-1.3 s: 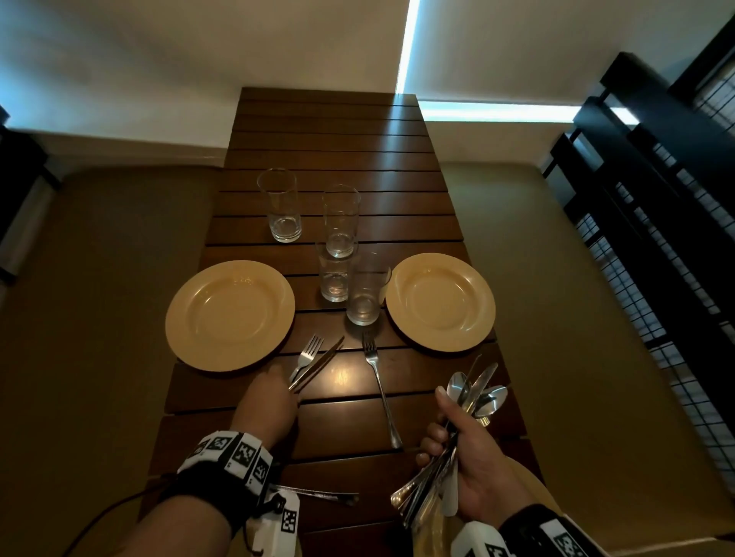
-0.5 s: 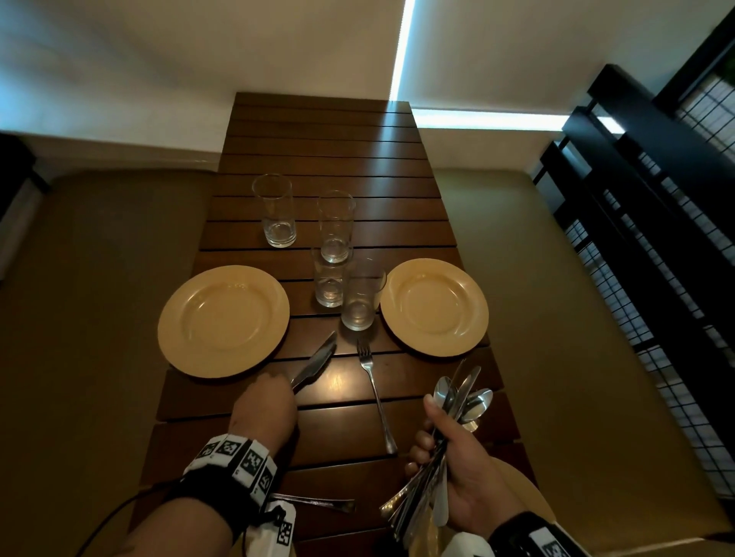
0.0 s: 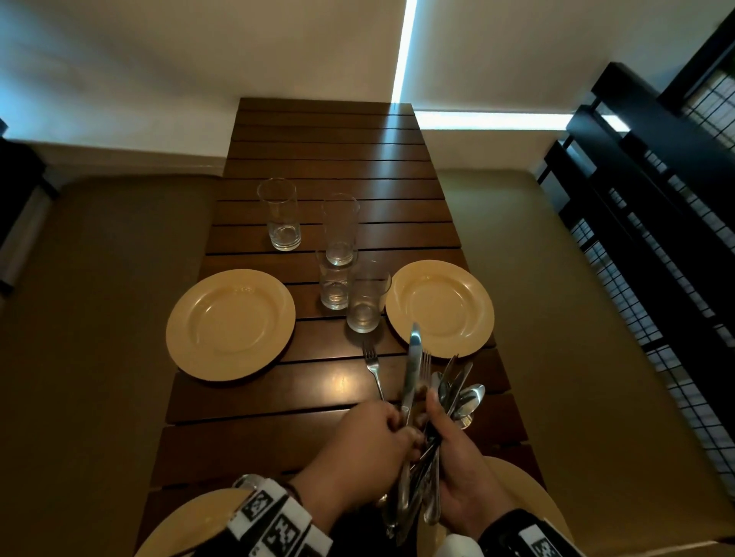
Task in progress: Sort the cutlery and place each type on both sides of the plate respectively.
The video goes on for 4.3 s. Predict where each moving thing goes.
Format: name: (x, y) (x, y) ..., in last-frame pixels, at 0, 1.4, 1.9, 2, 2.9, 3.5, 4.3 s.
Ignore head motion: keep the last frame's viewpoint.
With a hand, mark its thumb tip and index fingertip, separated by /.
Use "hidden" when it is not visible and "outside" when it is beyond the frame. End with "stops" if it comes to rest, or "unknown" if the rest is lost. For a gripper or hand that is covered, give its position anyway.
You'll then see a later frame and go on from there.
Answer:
bundle of silver cutlery: (436, 446) (491, 456) (470, 456) (464, 458) (462, 457) (456, 459) (428, 440)
silver fork: (379, 388) (382, 398) (349, 456) (341, 468) (371, 455) (325, 436) (407, 414)
silver spoon: (249, 481) (249, 481) (249, 481) (249, 481) (335, 459) (334, 463) hidden
left hand: (416, 427)/(417, 443) (380, 387)/(373, 392) (350, 440)/(351, 454) (340, 457)/(342, 467) (373, 449)/(376, 458) (323, 441)/(317, 440) (409, 430)/(405, 430)
right hand: (422, 392)/(391, 417) (456, 420)/(464, 443) (439, 424)/(450, 449) (432, 426)/(438, 444) (427, 428)/(436, 450) (424, 425)/(428, 442) (398, 412)/(376, 433)

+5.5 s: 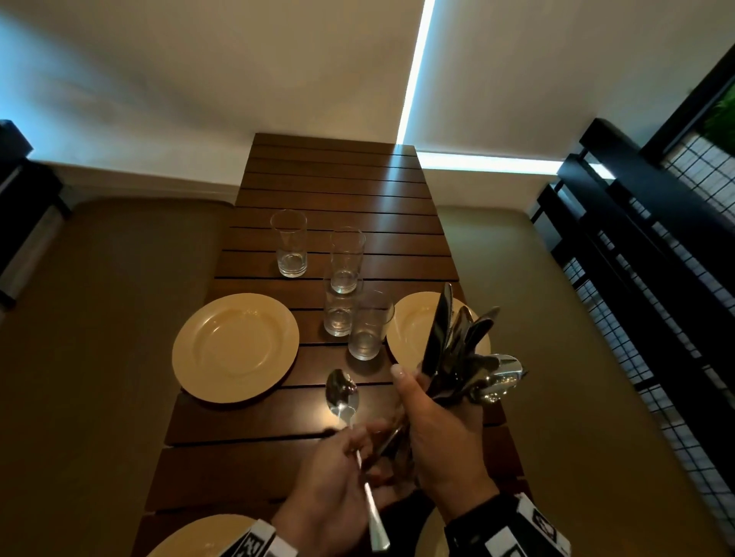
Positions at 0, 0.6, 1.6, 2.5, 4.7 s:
bundle of silver cutlery: (442, 390) (410, 399) hidden hidden hidden
silver spoon: (357, 451) (360, 463) hidden hidden (265, 272)
left hand: (375, 431)/(400, 430) (380, 408)/(421, 424) unknown
right hand: (388, 367)/(381, 398) (354, 398)/(353, 404) unknown

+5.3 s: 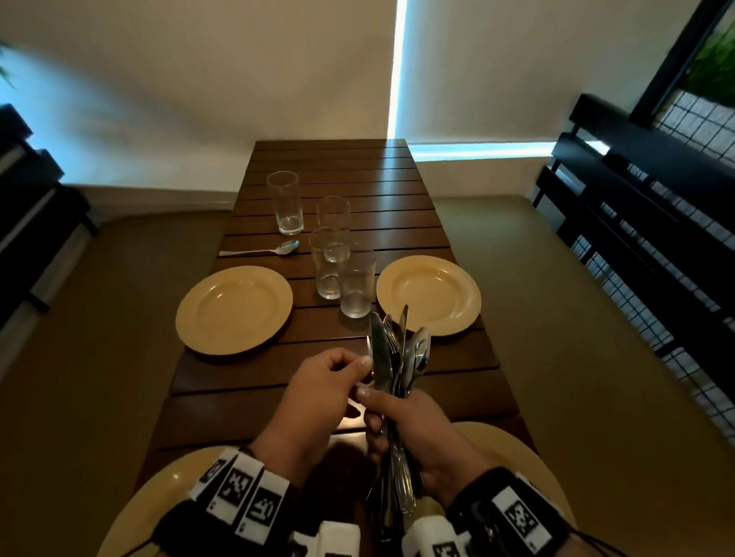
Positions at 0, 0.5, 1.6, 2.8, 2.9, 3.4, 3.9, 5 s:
bundle of silver cutlery: (394, 408) (382, 427) hidden hidden hidden (403, 418) (424, 458) hidden
silver fork: hidden (333, 331) hidden (260, 259) stops
silver table knife: hidden hidden hidden hidden hidden (378, 373) (370, 396) hidden
left hand: (370, 358)/(372, 377) (306, 309)/(323, 315) unknown
right hand: (358, 392)/(368, 414) (339, 401)/(367, 435) unknown

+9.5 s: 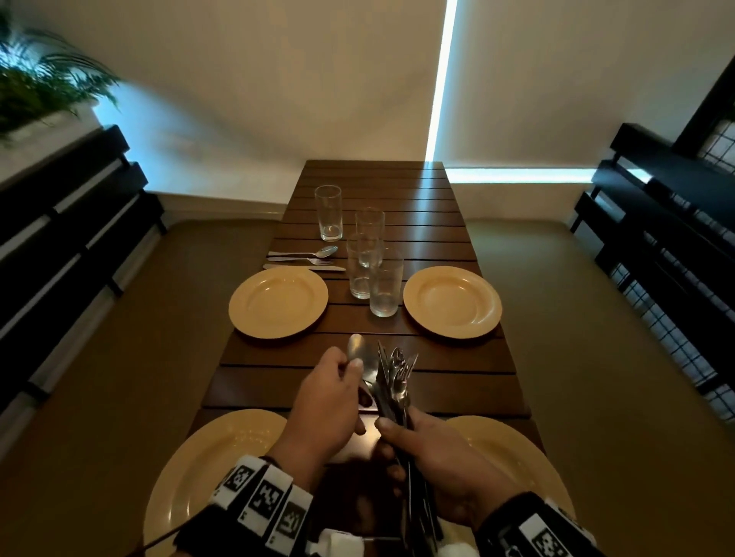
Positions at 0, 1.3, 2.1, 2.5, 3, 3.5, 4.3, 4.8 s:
bundle of silver cutlery: (404, 442) (390, 415) (395, 401) (394, 399) (400, 394) (405, 414) (423, 426) (419, 418)
silver spoon: (370, 385) (275, 365) (277, 361) (271, 361) stops
silver fork: hidden (362, 390) (371, 386) (368, 385) (371, 378) (363, 386) (264, 368) (266, 383)
left hand: (360, 355)/(358, 375) (290, 369)/(284, 363) (275, 363)/(281, 367) (271, 357)/(280, 359) (300, 341)/(300, 345) (359, 365)/(366, 378) (264, 373)/(268, 369) (269, 385)/(273, 384)
right hand: (376, 422)/(371, 428) (368, 413)/(379, 423) (378, 413)/(381, 420) (375, 410)/(376, 415) (378, 404)/(390, 419) (375, 415)/(380, 443) (397, 429)/(394, 446) (393, 421)/(394, 439)

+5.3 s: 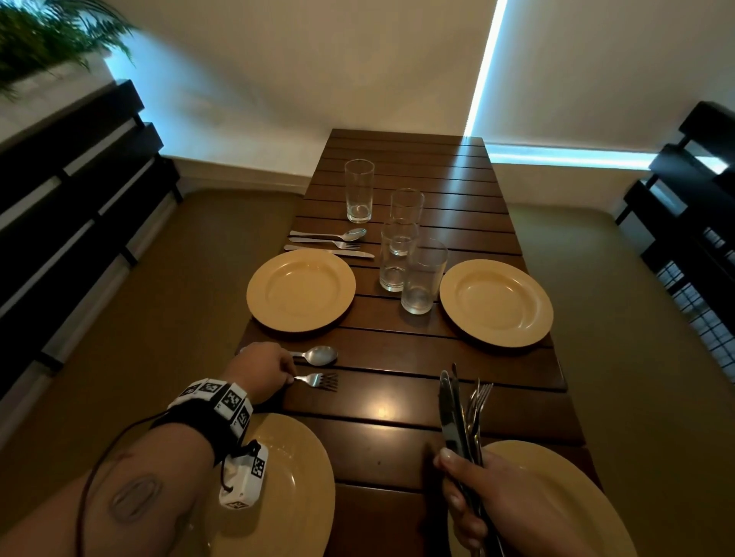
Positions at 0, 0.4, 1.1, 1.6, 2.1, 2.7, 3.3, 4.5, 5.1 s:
bundle of silver cutlery: (466, 451) (466, 448) (465, 454) (489, 502) (493, 502) (504, 491) (490, 488) (478, 480) (480, 476)
silver table knife: hidden hidden (455, 437) (480, 497) (458, 481) (304, 361) (295, 400) (284, 393) (277, 399)
left hand: (290, 377)/(295, 378) (289, 374)/(293, 375) (437, 413)/(437, 433) (466, 442)/(457, 460) (462, 453)/(460, 475) (300, 365)/(304, 356) (290, 398)/(299, 396) (281, 391)/(290, 381) (358, 393)/(358, 395)
right hand: (439, 457)/(436, 474) (439, 449)/(434, 465) (435, 449)/(431, 470) (455, 489)/(452, 513) (462, 489)/(452, 523) (475, 490)/(464, 509) (462, 487)/(456, 506) (451, 485)/(442, 499) (453, 471)/(451, 497)

